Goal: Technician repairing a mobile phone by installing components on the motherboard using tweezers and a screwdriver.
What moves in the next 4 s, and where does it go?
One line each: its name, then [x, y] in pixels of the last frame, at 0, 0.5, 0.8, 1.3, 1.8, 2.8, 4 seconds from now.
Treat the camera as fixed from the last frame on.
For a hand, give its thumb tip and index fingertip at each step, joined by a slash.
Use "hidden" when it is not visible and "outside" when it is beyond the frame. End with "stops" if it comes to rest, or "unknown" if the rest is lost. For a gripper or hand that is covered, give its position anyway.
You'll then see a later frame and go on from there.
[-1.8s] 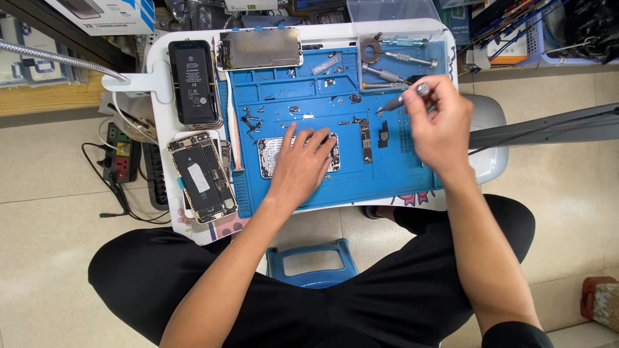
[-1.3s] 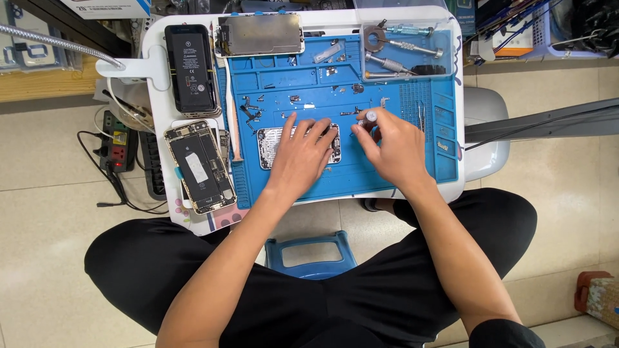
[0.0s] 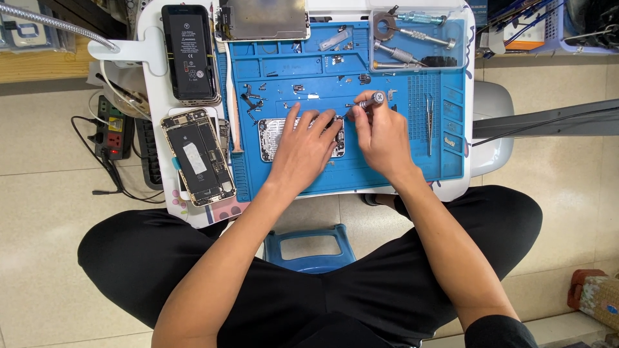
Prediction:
silver precision screwdriver: [366, 103] [363, 107] [357, 106] [348, 108] [346, 110] [342, 116] hidden
right hand: [358, 105]/[357, 101] [348, 109]/[354, 106] [342, 104]/[351, 89] [346, 98]/[342, 95] stops

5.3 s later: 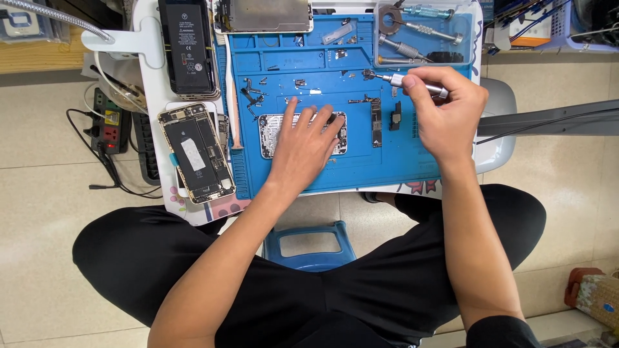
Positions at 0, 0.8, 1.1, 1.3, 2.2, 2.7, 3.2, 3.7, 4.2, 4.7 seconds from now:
silver precision screwdriver: [410, 84] [445, 40] [435, 40] [427, 37] [421, 45] stops
curved metal tweezers: [436, 121] [436, 121] [436, 121] [436, 121] [436, 121] [436, 121] [436, 121] [435, 105] [373, 132] [359, 142]
left hand: [335, 140]/[341, 117] [336, 139]/[340, 121] [337, 138]/[335, 133] [338, 139]/[333, 140] [338, 154]/[343, 147] [335, 151]/[342, 145] stops
right hand: [408, 76]/[407, 75] [442, 42]/[442, 31] [431, 42]/[430, 30] [425, 38]/[426, 30] [369, 138]/[368, 137] [366, 145]/[367, 140] [435, 126]/[445, 124] [434, 116]/[437, 110] [373, 135]/[372, 130] [359, 143]/[360, 143]

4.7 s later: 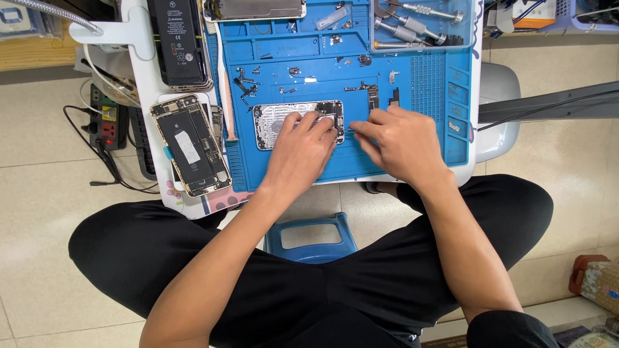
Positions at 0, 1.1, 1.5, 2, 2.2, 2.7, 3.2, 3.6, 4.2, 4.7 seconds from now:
curved metal tweezers: [356, 130] [362, 119] [363, 119] [366, 118] [366, 118] [353, 115] [354, 113] [357, 114] stops
right hand: [357, 131]/[357, 131] [364, 118]/[361, 122] [351, 119]/[347, 120] [349, 131]/[348, 121] [349, 131]/[347, 120] [346, 121]/[349, 120] [349, 120]/[348, 121] [352, 123]/[350, 122] [352, 125]/[349, 122] [350, 128]/[348, 122]

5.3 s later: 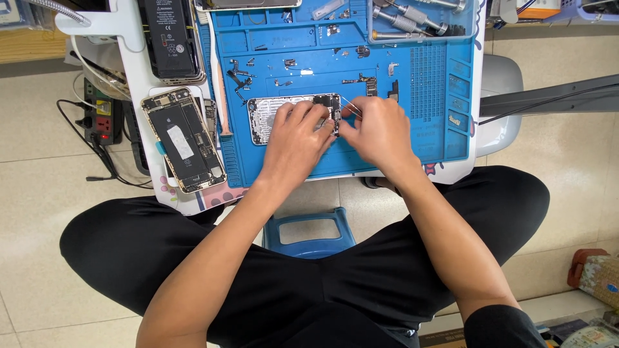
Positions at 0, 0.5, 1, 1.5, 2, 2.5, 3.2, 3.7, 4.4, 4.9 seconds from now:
curved metal tweezers: [353, 109] [356, 109] [352, 109] [369, 107] [437, 111] [448, 130] [431, 135] [432, 134] [394, 93] [377, 98]
left hand: [330, 134]/[331, 126] [332, 133]/[332, 129] [332, 132]/[330, 129] [331, 133]/[331, 129] [331, 134]/[330, 130] [331, 134]/[333, 127] [332, 136]/[332, 128] [332, 135]/[333, 127] [334, 121]/[333, 118] [328, 113]/[332, 111]
right hand: [346, 121]/[346, 116] [349, 120]/[344, 116] [344, 120]/[345, 119] [363, 111]/[363, 85] [447, 114]/[437, 98] [430, 124]/[425, 122] [410, 130]/[407, 130] [411, 130]/[407, 130] [369, 95]/[362, 100] [348, 106]/[342, 109]

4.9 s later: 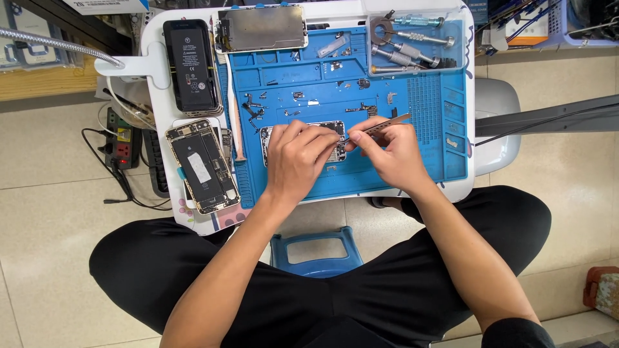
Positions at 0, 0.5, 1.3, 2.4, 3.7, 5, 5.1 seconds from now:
curved metal tweezers: [378, 127] [383, 127] [391, 155] [386, 158] [369, 132] stops
left hand: [334, 140]/[337, 138] [336, 139]/[341, 141] [340, 142]/[345, 139] [341, 144]/[344, 141] [340, 151]/[337, 135] stops
right hand: [353, 134]/[346, 137] [360, 133]/[353, 137] [363, 144]/[362, 148] [362, 148]/[357, 154] [351, 126]/[351, 125] stops

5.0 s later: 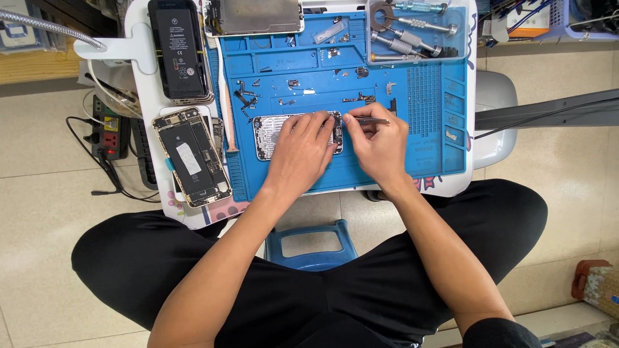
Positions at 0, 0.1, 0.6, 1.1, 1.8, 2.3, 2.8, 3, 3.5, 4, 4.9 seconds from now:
silver precision screwdriver: [414, 41] [414, 41] [414, 41] [414, 41] [414, 41] [414, 41] [414, 41] [414, 41] [414, 41] [415, 33] [374, 114]
curved metal tweezers: [368, 120] [366, 121] [362, 124] [360, 123] [443, 84] [453, 110] [443, 106] [442, 106] stops
right hand: [349, 115]/[350, 115] [347, 116]/[349, 116] [345, 117]/[347, 117] [345, 117]/[347, 118] [439, 95]/[434, 80] [439, 114]/[434, 101] [433, 118]/[434, 87] [433, 119]/[438, 85] [436, 59]/[434, 55] [423, 40]/[426, 32] [372, 114]/[369, 111]

